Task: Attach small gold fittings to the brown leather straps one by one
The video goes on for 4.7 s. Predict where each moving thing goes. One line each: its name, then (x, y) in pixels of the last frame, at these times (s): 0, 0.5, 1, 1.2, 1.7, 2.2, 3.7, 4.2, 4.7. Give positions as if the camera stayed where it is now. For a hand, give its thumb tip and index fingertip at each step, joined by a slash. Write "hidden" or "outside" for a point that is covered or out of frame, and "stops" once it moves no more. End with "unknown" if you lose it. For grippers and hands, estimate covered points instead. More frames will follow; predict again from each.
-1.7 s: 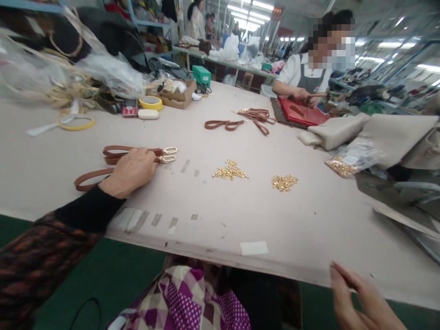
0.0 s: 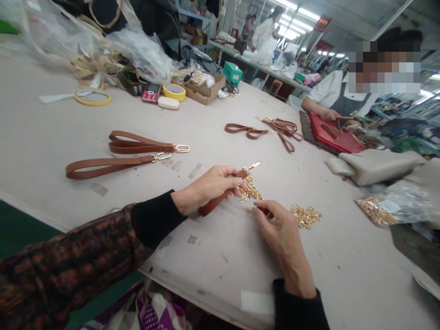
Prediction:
brown leather strap with gold clasp: (214, 204) (212, 214) (210, 217) (210, 221) (254, 197) (260, 198) (253, 206) (250, 206) (254, 207)
left hand: (245, 183)/(250, 182) (248, 195)/(257, 194) (248, 201)/(255, 197) (249, 204)/(255, 205) (249, 203)/(258, 207) (253, 204)/(263, 204) (252, 206)/(252, 212) (253, 209)/(260, 215) (253, 209)/(260, 215)
right hand: (257, 208)/(254, 205) (249, 209)/(246, 214) (259, 204)/(254, 205) (254, 203)/(252, 201) (253, 203)/(252, 203) (257, 201)/(262, 202) (264, 216)/(266, 214) (264, 213)/(260, 215) (263, 212)/(265, 212)

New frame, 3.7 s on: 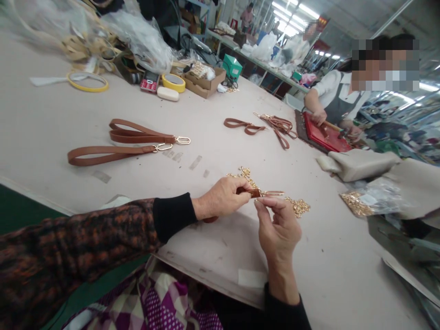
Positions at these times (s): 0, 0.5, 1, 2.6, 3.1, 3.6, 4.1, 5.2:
brown leather strap with gold clasp: (253, 193) (250, 193) (253, 194) (342, 317) hidden hidden hidden hidden
brown leather strap with gold clasp: (142, 130) (142, 130) (142, 130) (142, 130) (170, 139) (167, 136) (153, 134) (230, 203)
left hand: (250, 195)/(250, 201) (251, 198)/(258, 204) (251, 198)/(257, 203) (206, 143)/(194, 133) (184, 142)/(165, 135) (170, 135)/(167, 133) (162, 139)/(157, 138) (258, 177)/(263, 181)
right hand: (261, 204)/(263, 202) (261, 201)/(257, 203) (260, 201)/(262, 201) outside/(363, 315) outside (262, 249)/(260, 230) (234, 201)/(238, 191) (265, 199)/(265, 196)

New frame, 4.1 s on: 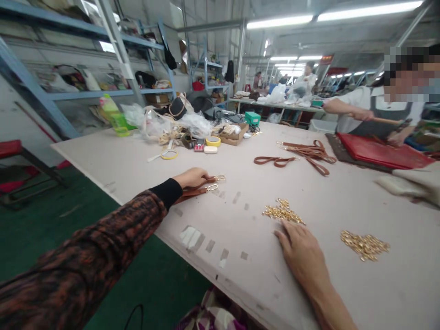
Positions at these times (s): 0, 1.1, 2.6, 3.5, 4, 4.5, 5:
brown leather strap with gold clasp: (208, 180) (275, 221) (303, 218) (276, 226) (277, 231) (292, 213) (287, 214)
left hand: (213, 182)/(209, 182) (295, 204)/(302, 208) (292, 230)/(304, 238) (290, 210)/(292, 223) (300, 227)/(298, 228) (296, 223)/(299, 228) (292, 223)/(299, 230)
right hand: (279, 232)/(282, 222) (310, 226)/(311, 225) (301, 229)/(304, 232) (367, 258)/(367, 253) (369, 258)/(361, 252) (311, 230)/(311, 231) (306, 229)/(301, 233)

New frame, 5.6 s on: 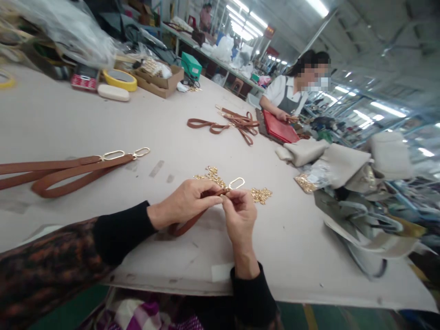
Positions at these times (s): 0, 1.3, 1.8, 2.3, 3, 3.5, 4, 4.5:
brown leather strap with gold clasp: (192, 221) (240, 233) (296, 329) hidden hidden hidden hidden hidden
brown leather strap with gold clasp: (38, 169) (38, 169) (43, 162) (47, 157) (185, 178) (184, 200) (214, 184) (218, 187)
left hand: (222, 198)/(225, 200) (203, 193)/(212, 180) unknown
right hand: (225, 197)/(230, 196) (261, 227)/(258, 222) outside (281, 283)/(281, 266) (196, 187)/(193, 187) (227, 187)/(224, 188) (219, 190)/(217, 190) (220, 189)/(222, 192)

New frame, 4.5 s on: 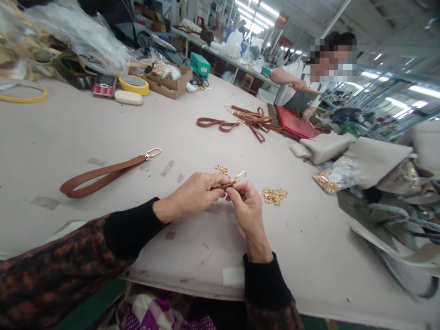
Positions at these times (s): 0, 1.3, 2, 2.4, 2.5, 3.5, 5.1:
brown leather strap with gold clasp: (227, 186) (195, 209) (221, 189) (219, 193) (219, 194) (223, 198) hidden
brown leather strap with gold clasp: (103, 176) (103, 176) (103, 176) (103, 176) (103, 176) (103, 176) (132, 153)
left hand: (225, 193)/(232, 195) (226, 196)/(231, 196) (225, 192)/(229, 197) (226, 195)/(233, 201) (226, 196)/(234, 200) (233, 201)/(236, 204) (143, 157)/(136, 162)
right hand: (229, 189)/(231, 191) (269, 201)/(264, 194) (234, 200)/(235, 196) (237, 199)/(236, 199) (237, 199)/(235, 199) (232, 206)/(232, 198) (308, 299)/(312, 279)

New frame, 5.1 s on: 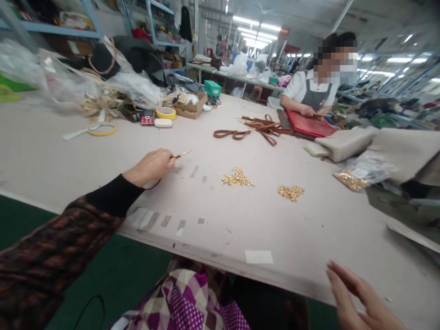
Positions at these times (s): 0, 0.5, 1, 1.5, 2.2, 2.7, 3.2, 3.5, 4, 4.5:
brown leather strap with gold clasp: (172, 159) (216, 174) (210, 193) (210, 200) (242, 179) (221, 197) (221, 197) (221, 201) (240, 183) (240, 184)
left hand: (178, 162)/(174, 166) (236, 160)/(240, 162) (236, 179)/(245, 175) (240, 186)/(247, 185) (240, 185)/(251, 185) (240, 182)/(247, 175) (243, 190)/(245, 192) stops
right hand: (327, 279)/(332, 263) (227, 195)/(226, 184) (247, 183)/(247, 181) (243, 185)/(244, 183) (243, 185)/(246, 187) (267, 187)/(270, 185) (286, 196)/(283, 192) (283, 193)/(281, 192) (253, 192)/(250, 194) (252, 192)/(248, 194)

